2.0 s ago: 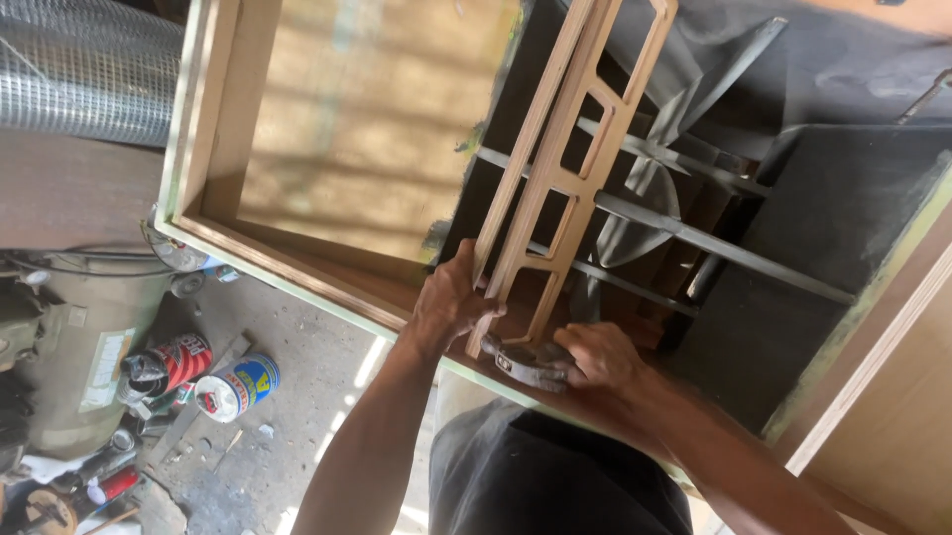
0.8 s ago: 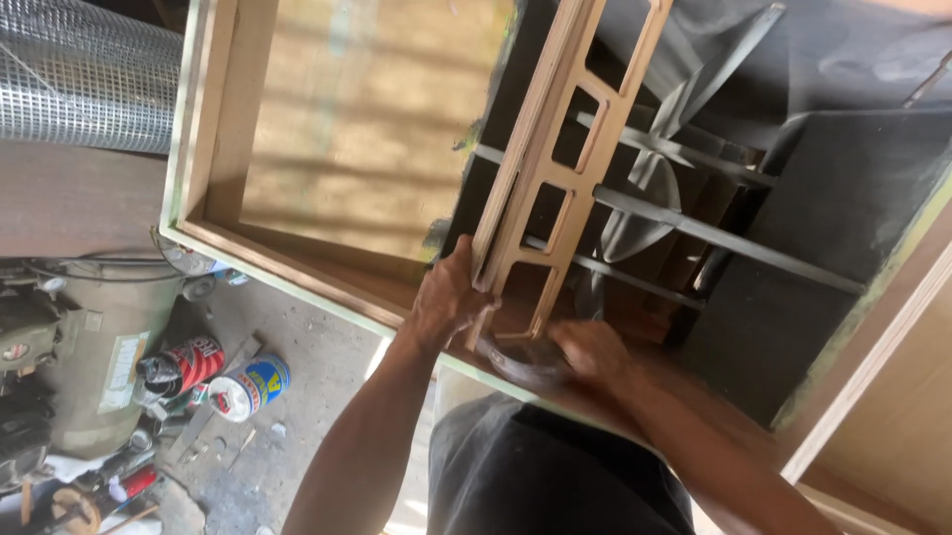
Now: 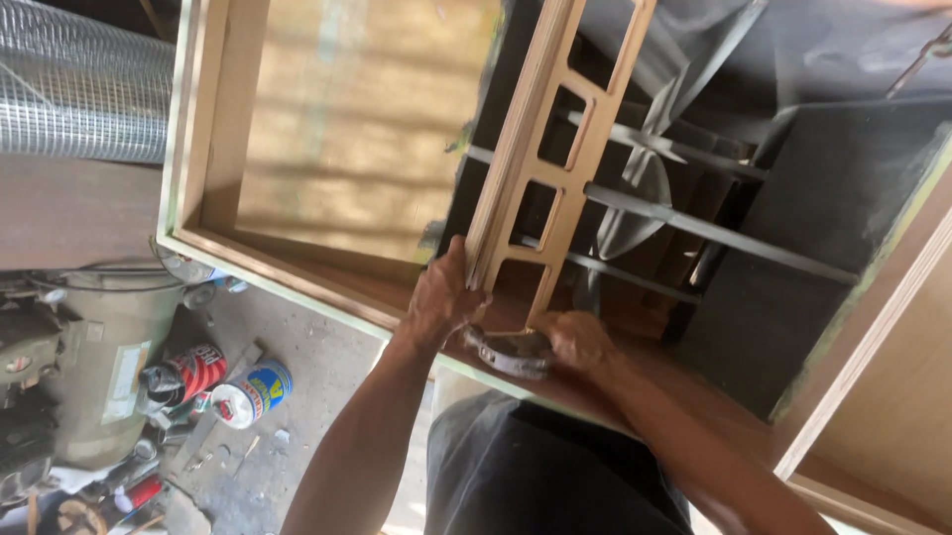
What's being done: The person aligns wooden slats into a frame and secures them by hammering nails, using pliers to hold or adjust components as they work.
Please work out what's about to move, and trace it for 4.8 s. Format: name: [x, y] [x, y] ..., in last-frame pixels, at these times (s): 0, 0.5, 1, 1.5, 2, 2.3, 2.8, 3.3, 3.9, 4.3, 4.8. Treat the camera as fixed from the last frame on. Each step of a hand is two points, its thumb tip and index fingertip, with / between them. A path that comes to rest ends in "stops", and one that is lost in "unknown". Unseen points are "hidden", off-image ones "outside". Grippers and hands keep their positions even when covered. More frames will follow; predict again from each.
claw hammer with wooden handle: [524, 348] [525, 347] [523, 345] [588, 336] [629, 356] [609, 354] [587, 365] [588, 368] [593, 365] [583, 369] [642, 292]
left hand: [492, 297]/[473, 261] [489, 296]/[471, 260] [490, 297]/[472, 258] [491, 299]/[475, 252] [478, 320]/[463, 275] [478, 320]/[464, 275] [478, 320]/[464, 276] [477, 320]/[464, 279] [472, 321]/[464, 281] [469, 320]/[463, 282] [483, 294]/[459, 280]
right hand: [534, 344]/[544, 341] [534, 353]/[542, 332] [537, 347]/[540, 332] [580, 374]/[602, 340] [618, 355]/[633, 341] [596, 349]/[606, 331] [571, 353]/[583, 336] [574, 354]/[586, 341] [581, 355]/[594, 339] [573, 358]/[583, 345] [631, 310]/[653, 268]

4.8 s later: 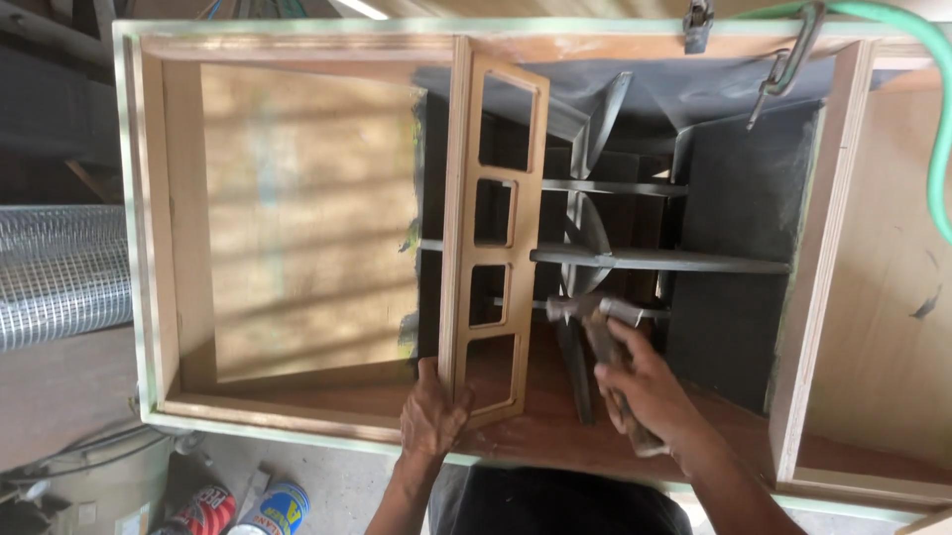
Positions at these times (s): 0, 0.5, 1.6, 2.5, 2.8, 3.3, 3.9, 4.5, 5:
claw hammer with wooden handle: [605, 348] [564, 266] [567, 271] [599, 292] [565, 314] [562, 314] [592, 170] [573, 176] [576, 181]
left hand: [467, 385]/[441, 376] [466, 320]/[454, 344] [464, 322]/[456, 339] [466, 319]/[454, 345] [465, 319]/[452, 344] [466, 322]/[453, 346] [478, 180]/[456, 183] stops
right hand: [600, 370]/[608, 321] [546, 275]/[574, 241] [553, 287]/[583, 250] [578, 314]/[619, 276] [548, 332]/[582, 298] [548, 335]/[569, 292] [585, 169]/[596, 154] [573, 173]/[590, 155] [575, 174]/[588, 151]

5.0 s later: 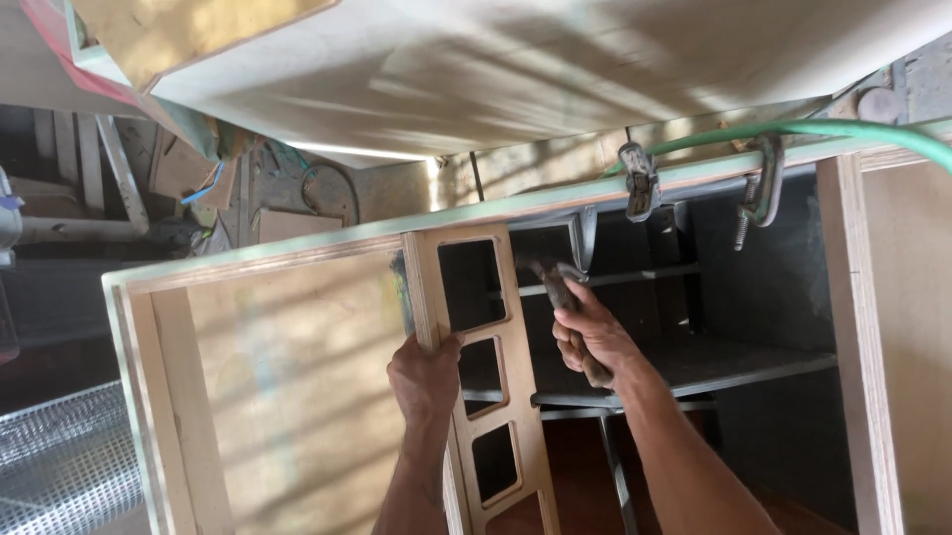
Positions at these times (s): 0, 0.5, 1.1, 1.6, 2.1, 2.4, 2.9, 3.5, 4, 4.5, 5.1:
claw hammer with wooden handle: [567, 308] [568, 303] [552, 340] [317, 286] [321, 289] [320, 281] [390, 276] [563, 274] [571, 272] [571, 277] [546, 293]
plywood brace with four cutouts: [489, 421] [490, 416] [493, 416] hidden hidden hidden [501, 394] [494, 416] stops
left hand: [456, 336]/[442, 333] [454, 334]/[439, 332] [456, 331]/[439, 330] [499, 330]/[481, 318] [497, 323]/[477, 312] [492, 327]/[473, 314] [472, 327]/[459, 319] [463, 321]/[457, 330] [460, 319]/[449, 328] stops
right hand: [563, 305]/[574, 269] [563, 308]/[571, 270] [548, 375]/[561, 305] [320, 241]/[336, 233] [321, 250]/[332, 254] [341, 254]/[346, 263] [433, 329]/[402, 282] [538, 305]/[560, 268] [541, 294]/[557, 269] [545, 305]/[558, 279] [530, 320]/[543, 293]

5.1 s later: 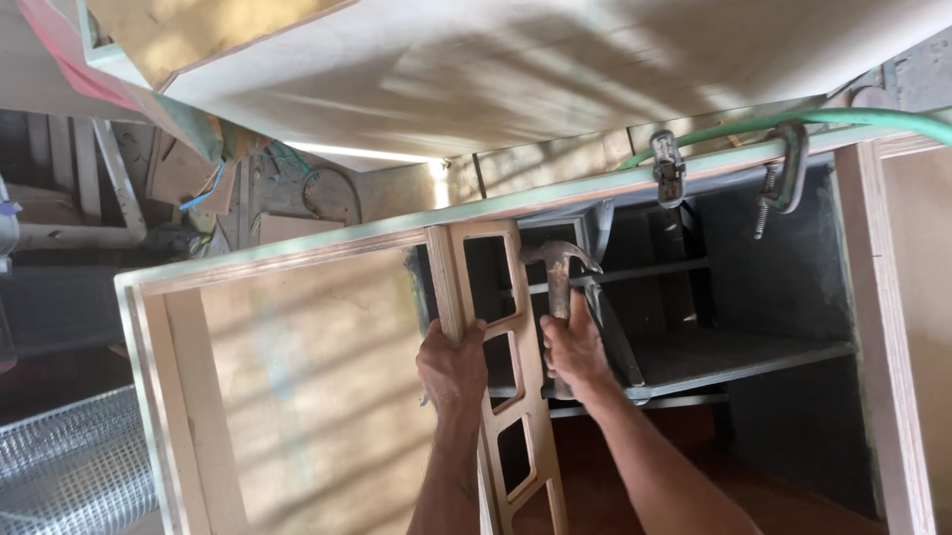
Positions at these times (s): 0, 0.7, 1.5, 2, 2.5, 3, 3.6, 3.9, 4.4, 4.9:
claw hammer with wooden handle: [559, 294] [524, 283] [536, 278] [545, 280] [582, 290] [580, 300] [572, 294] [573, 292] [607, 304] [623, 519]
left hand: [481, 322]/[465, 325] [478, 324]/[465, 327] [476, 324]/[463, 335] [475, 322]/[452, 329] [474, 321]/[463, 332] [474, 318]/[462, 331] [473, 319]/[461, 332] [473, 320]/[464, 331] [472, 322]/[454, 324] outside
right hand: [545, 320]/[556, 294] [516, 307]/[525, 284] [516, 303]/[522, 300] [524, 296]/[538, 295] [564, 317]/[561, 304] [566, 316]/[562, 296] [559, 318]/[555, 302] [562, 314]/[559, 298] [586, 325]/[600, 322] [605, 532]/[624, 501]

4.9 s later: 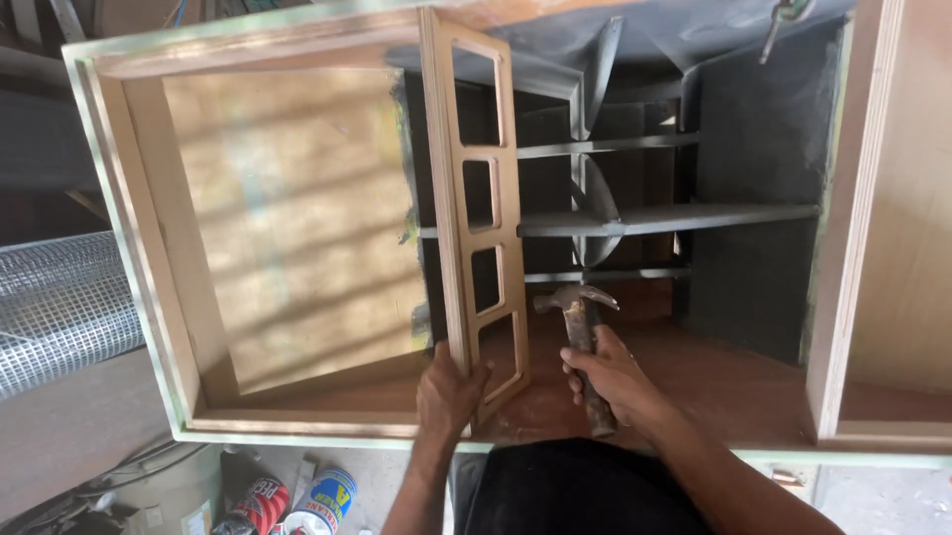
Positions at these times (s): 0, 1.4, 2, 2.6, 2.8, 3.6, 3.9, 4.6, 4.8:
claw hammer with wooden handle: [582, 342] [510, 306] [550, 455] [501, 472] [528, 461] [578, 412] [603, 361] [586, 358] [580, 359]
left hand: [492, 358]/[463, 351] [481, 363]/[469, 366] [478, 372]/[465, 378] [471, 380]/[465, 394] [472, 379]/[465, 391] [480, 390]/[461, 389] stops
right hand: [564, 347]/[584, 332] [510, 314]/[512, 307] [542, 447]/[542, 438] [504, 459]/[527, 420] [509, 452]/[537, 417] [552, 423]/[573, 387] [580, 366]/[597, 340] [579, 369]/[586, 345] [573, 372]/[579, 348]

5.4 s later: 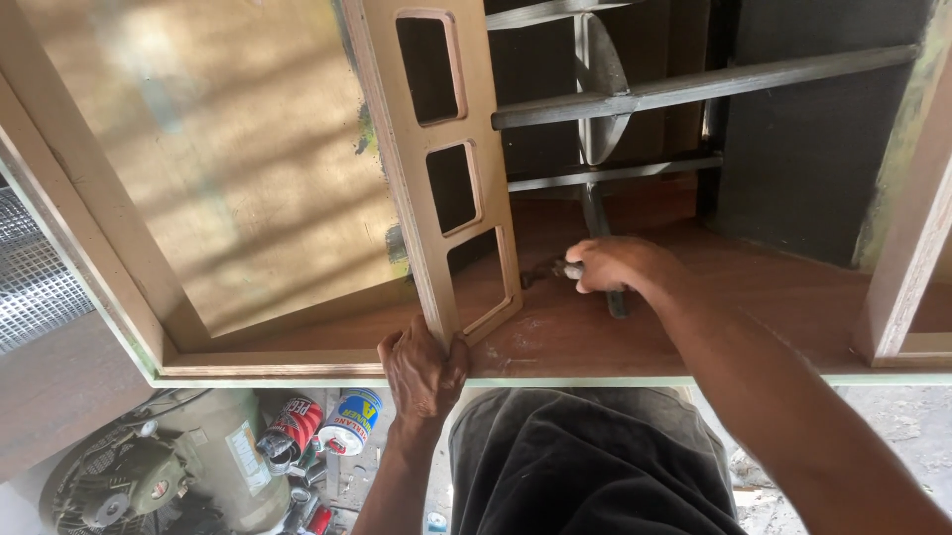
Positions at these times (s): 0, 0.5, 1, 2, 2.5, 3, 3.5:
claw hammer with wooden handle: [570, 270] [570, 269] [378, 279] [344, 307] [374, 292] [383, 290] [366, 305]
left hand: [457, 340]/[439, 335] [454, 339]/[436, 336] [423, 350]/[429, 363] [456, 337]/[461, 336] [482, 323]/[486, 320] [464, 340]/[470, 335] [434, 356]/[353, 365]
right hand: [582, 285]/[571, 260] [584, 289]/[577, 267] [420, 296]/[374, 264] [341, 311]/[344, 312] [377, 297]/[385, 299] [386, 290]/[395, 293] [368, 308]/[376, 313]

